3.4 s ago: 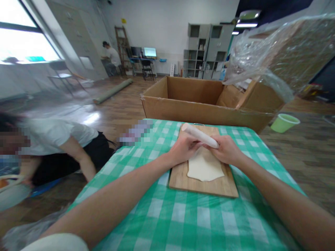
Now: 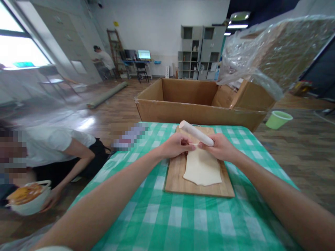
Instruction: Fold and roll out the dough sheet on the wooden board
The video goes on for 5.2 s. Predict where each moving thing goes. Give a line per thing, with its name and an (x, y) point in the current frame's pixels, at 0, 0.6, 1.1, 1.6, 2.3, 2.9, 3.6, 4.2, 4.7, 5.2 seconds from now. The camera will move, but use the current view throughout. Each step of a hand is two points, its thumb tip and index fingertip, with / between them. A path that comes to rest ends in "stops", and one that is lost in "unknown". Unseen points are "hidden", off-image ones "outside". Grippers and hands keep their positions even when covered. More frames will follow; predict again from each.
pale dough sheet: (202, 167) (202, 166) (202, 166) (201, 166) (198, 164) (196, 162) (195, 161) (196, 163) stops
light wooden rolling pin: (200, 135) (197, 134) (199, 134) (199, 134) (203, 131) (203, 132) (204, 132) (208, 130) (205, 131) (203, 131)
left hand: (197, 147)/(189, 151) (199, 147)/(192, 152) (199, 144)/(195, 149) (197, 145)/(193, 149) (200, 147)/(199, 150) (198, 143)/(194, 150) (199, 141)/(195, 148) (200, 144)/(198, 147) (203, 146)/(199, 150) (203, 149)/(201, 150)
right hand: (199, 145)/(208, 150) (198, 145)/(202, 149) (199, 145)/(204, 150) (199, 146)/(205, 150) (202, 144)/(211, 149) (200, 146)/(211, 150) (200, 145)/(211, 148) stops

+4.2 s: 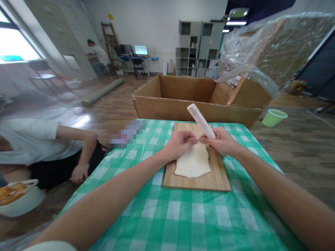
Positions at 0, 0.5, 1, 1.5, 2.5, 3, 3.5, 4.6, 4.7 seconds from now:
pale dough sheet: (194, 160) (194, 165) (195, 162) (194, 160) (193, 159) (193, 159) (194, 158) (202, 154) (201, 153)
light wooden rolling pin: (206, 128) (203, 129) (201, 128) (203, 129) (200, 133) (201, 133) (204, 129) (214, 128) (215, 127)
left hand: (198, 141)/(196, 145) (201, 143)/(197, 147) (201, 147)/(199, 147) (196, 139)/(194, 145) (198, 136)/(199, 139) (197, 133)/(197, 139) (197, 137)/(196, 141) (201, 140)/(196, 146) (199, 136)/(196, 142)
right hand: (199, 140)/(205, 146) (199, 140)/(207, 146) (198, 139)/(207, 144) (199, 142)/(211, 145) (197, 146)/(203, 148) (197, 146)/(205, 148) (197, 139)/(202, 143) (203, 140)/(210, 141) (203, 137)/(211, 140)

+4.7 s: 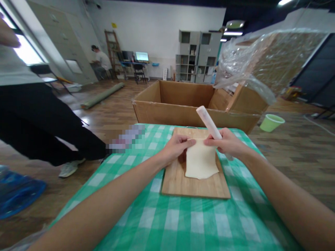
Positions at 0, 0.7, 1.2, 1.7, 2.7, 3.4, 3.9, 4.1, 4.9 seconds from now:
pale dough sheet: (200, 159) (201, 159) (203, 166) (202, 165) (203, 162) (198, 155) (201, 160) stops
light wooden rolling pin: (215, 132) (212, 133) (209, 133) (210, 132) (211, 136) (235, 153) (228, 167) stops
left hand: (198, 141)/(195, 147) (202, 143)/(200, 150) (202, 144)/(199, 155) (203, 145)/(199, 155) (204, 148)/(202, 154) (199, 141)/(196, 144) (203, 145)/(201, 149) (202, 145)/(200, 149) (200, 145)/(198, 149)
right hand: (203, 143)/(210, 145) (202, 142)/(206, 145) (200, 143)/(204, 147) (201, 143)/(207, 148) (205, 147)/(209, 148) (220, 148)/(228, 153) (205, 134)/(208, 143) (198, 146)/(205, 152) (198, 142)/(201, 149)

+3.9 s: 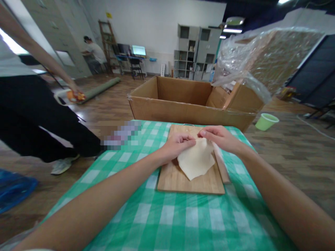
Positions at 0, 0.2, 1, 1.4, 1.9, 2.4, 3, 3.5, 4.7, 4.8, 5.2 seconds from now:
pale dough sheet: (197, 158) (196, 159) (196, 158) (196, 155) (197, 153) (198, 156) (201, 158) (203, 160) (203, 159) (202, 161) (189, 148)
left hand: (199, 142)/(197, 146) (198, 143)/(196, 146) (196, 142)/(194, 146) (195, 140)/(194, 144) (194, 137)/(193, 145) (196, 138)/(195, 147) (198, 141)/(199, 149) (200, 143)/(196, 151) (198, 140)/(199, 147) (198, 138)/(200, 145) (183, 128)/(184, 135)
right hand: (202, 132)/(204, 140) (194, 143)/(201, 149) (194, 140)/(197, 147) (196, 137)/(202, 146) (195, 136)/(203, 146) (195, 137)/(200, 145) (196, 137)/(200, 144) (197, 137)/(200, 143) (196, 133)/(201, 144) (196, 132)/(198, 143) (192, 140)/(195, 150)

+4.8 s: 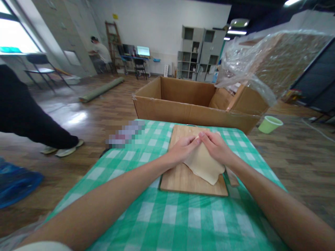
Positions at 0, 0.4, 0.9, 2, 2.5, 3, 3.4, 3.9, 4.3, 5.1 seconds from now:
pale dough sheet: (205, 162) (193, 149) (198, 150) (198, 159) (200, 155) (199, 156) (199, 158) stops
left hand: (202, 139)/(203, 146) (187, 128)/(187, 136) (193, 132)/(190, 140) (202, 138)/(198, 146) (200, 137)/(198, 143) (200, 136)/(199, 136) (201, 137)/(201, 142) (203, 139)/(202, 142) (201, 139)/(201, 142) (202, 141)/(200, 145)
right hand: (199, 133)/(201, 144) (196, 140)/(198, 151) (196, 141)/(199, 150) (205, 129)/(206, 142) (205, 130)/(207, 141) (203, 133)/(205, 142) (200, 136)/(201, 143) (201, 135)/(203, 142) (202, 134)/(204, 142) (200, 138)/(202, 144)

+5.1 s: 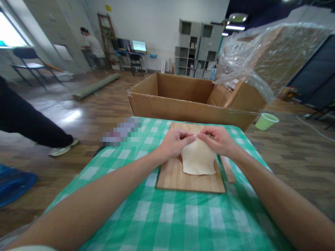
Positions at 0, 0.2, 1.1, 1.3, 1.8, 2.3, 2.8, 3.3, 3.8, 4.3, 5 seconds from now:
pale dough sheet: (198, 155) (199, 156) (196, 156) (195, 156) (195, 157) (194, 155) (197, 153) (199, 157) (199, 154) (197, 149) (197, 150)
left hand: (199, 138)/(197, 143) (199, 138)/(197, 144) (199, 138)/(196, 141) (199, 138)/(197, 140) (197, 137)/(195, 142) (193, 133)/(192, 140) (198, 139)/(192, 148) (202, 144)/(198, 152) (201, 142)/(198, 149) (198, 135)/(196, 144) (198, 138)/(196, 146)
right hand: (198, 136)/(200, 142) (198, 136)/(200, 141) (197, 137)/(203, 146) (195, 139)/(201, 146) (196, 142)/(201, 146) (193, 141)/(205, 148) (200, 129)/(202, 140) (202, 127)/(209, 142) (206, 124)/(210, 138) (202, 129)/(206, 139) (197, 139)/(197, 141)

